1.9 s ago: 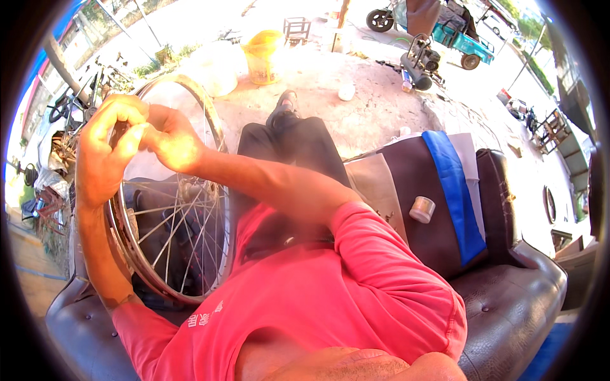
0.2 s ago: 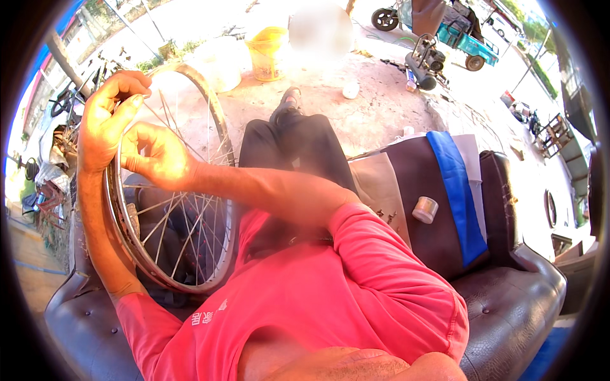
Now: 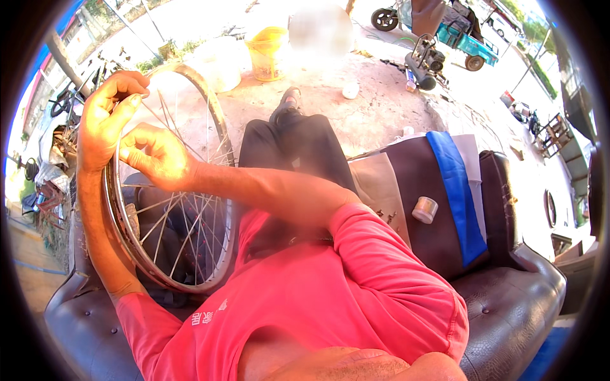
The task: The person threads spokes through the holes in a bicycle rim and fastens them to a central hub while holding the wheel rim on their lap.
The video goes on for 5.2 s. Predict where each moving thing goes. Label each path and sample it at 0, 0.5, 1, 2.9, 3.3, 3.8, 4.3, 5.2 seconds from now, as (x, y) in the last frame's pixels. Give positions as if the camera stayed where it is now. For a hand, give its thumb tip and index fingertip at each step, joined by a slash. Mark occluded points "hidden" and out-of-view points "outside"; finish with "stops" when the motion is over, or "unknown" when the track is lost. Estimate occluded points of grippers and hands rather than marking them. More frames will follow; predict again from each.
spoked metal bicycle wheel: (172, 183) (163, 187) (156, 209) (166, 194) (169, 200) (163, 205) (163, 202) (173, 173)
left hand: (132, 100)/(139, 93) (130, 104)/(135, 96) (147, 95)/(154, 85) (141, 115)/(146, 105) (161, 129)/(168, 120) (174, 104)/(176, 90) (174, 83)/(179, 74) (175, 42)/(178, 45)
right hand: (121, 158)/(130, 156) (123, 168)/(123, 160) (134, 152)/(127, 141) (132, 138)/(136, 139) (190, 98)/(171, 120) (311, 119)/(305, 132) (375, 213)/(378, 214) (146, 140)/(138, 136)

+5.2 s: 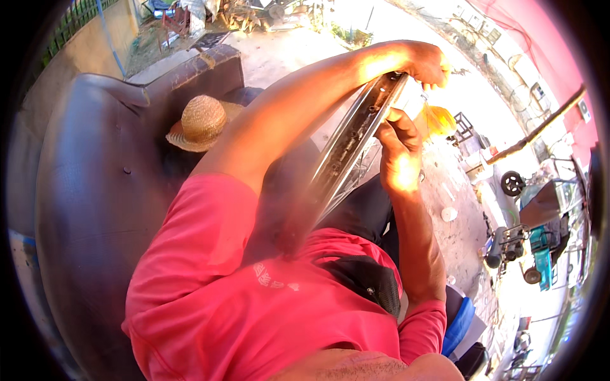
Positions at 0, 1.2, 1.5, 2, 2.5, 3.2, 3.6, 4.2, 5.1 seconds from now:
spoked metal bicycle wheel: (351, 157) (347, 167) (345, 167) (351, 159) (355, 164) (369, 170) (389, 179) (350, 168) (340, 147)
left hand: (443, 86)/(439, 87) (466, 73)/(455, 86) (464, 74)/(453, 84) (456, 76)/(448, 80) (363, 100)/(385, 93) (375, 89)/(382, 82) (404, 152)/(413, 148) (407, 153)/(405, 142) (417, 80)/(415, 74)
right hand: (380, 124)/(376, 112) (378, 126)/(371, 114) (379, 123)/(371, 114) (380, 124)/(368, 117) (361, 119)/(350, 122) (360, 115)/(349, 124) (381, 129)/(372, 122) (412, 157)/(397, 152) (435, 281)/(440, 269)

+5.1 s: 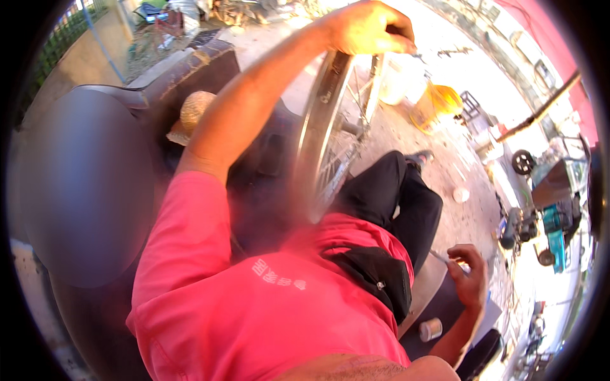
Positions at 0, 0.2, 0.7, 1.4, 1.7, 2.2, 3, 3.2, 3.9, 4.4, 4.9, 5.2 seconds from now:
spoked metal bicycle wheel: (335, 129) (340, 127) (337, 127) (340, 128) (340, 128) (344, 132) (341, 135) (338, 138) (337, 136) (340, 133) (346, 136) (371, 129)
left hand: (409, 51)/(407, 46) (406, 51)/(404, 46) (399, 48)/(395, 44) (421, 49)/(412, 45) (418, 46)/(416, 46) (426, 53)/(423, 52) (429, 55)/(427, 55) (433, 57)/(429, 57) (431, 54)/(427, 54) (429, 52)/(425, 52) (427, 55)/(426, 54) (360, 69)/(374, 62)
right hand: (448, 266)/(453, 253) (403, 317)/(404, 295) (360, 282)/(363, 271) (358, 86)/(359, 72) (352, 87)/(345, 82) (358, 93)/(352, 88) (365, 95)/(353, 89) (364, 94)/(358, 87) (368, 100)/(359, 85) (364, 96)/(352, 87) (359, 98)/(348, 96) (357, 91)/(350, 98)

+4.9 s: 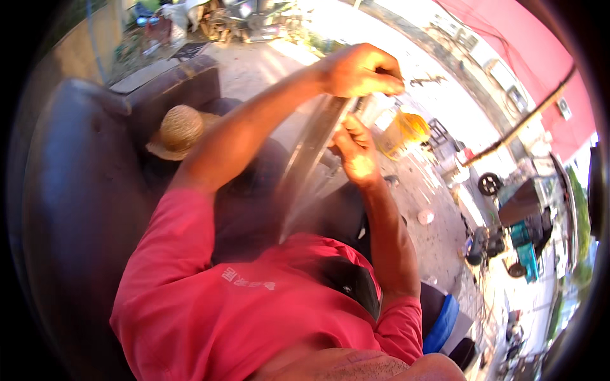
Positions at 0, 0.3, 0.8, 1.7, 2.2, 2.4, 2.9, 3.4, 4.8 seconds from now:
spoked metal bicycle wheel: (319, 160) (341, 154) (339, 159) (309, 155) (319, 160) (321, 162) (318, 159) (323, 161) (333, 164)
left hand: (397, 90)/(396, 89) (336, 102)/(349, 96) (300, 113)/(309, 111) (368, 88)/(368, 83) (391, 68)/(389, 63) (398, 66)/(396, 61) (390, 69)/(386, 66) (388, 72)/(386, 70) (391, 76)/(390, 76)
right hand: (333, 126)/(323, 124) (332, 120)/(324, 126) (314, 126)/(302, 129) (312, 139)/(318, 128) (343, 113)/(344, 104) (346, 112)/(351, 104) (340, 112)/(343, 105) (345, 115)/(347, 108) (352, 120)/(356, 110)

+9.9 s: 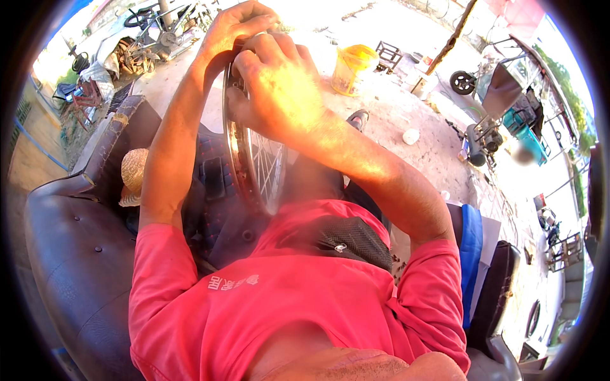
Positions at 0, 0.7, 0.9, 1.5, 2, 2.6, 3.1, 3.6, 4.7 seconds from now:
left hand: (269, 19)/(276, 20) (269, 20)/(276, 19) (270, 20)/(278, 19) (271, 20)/(279, 19) (271, 21)/(279, 20) (270, 21)/(277, 21) (268, 22)/(276, 21) (267, 22)/(275, 21) (278, 32)/(287, 27)
right hand: (244, 79)/(246, 70) (241, 92)/(243, 76) (243, 80)/(244, 73) (244, 93)/(244, 75) (246, 86)/(248, 76) (243, 86)/(244, 76) (242, 90)/(245, 76) (241, 98)/(243, 84) (294, 37)/(286, 41)

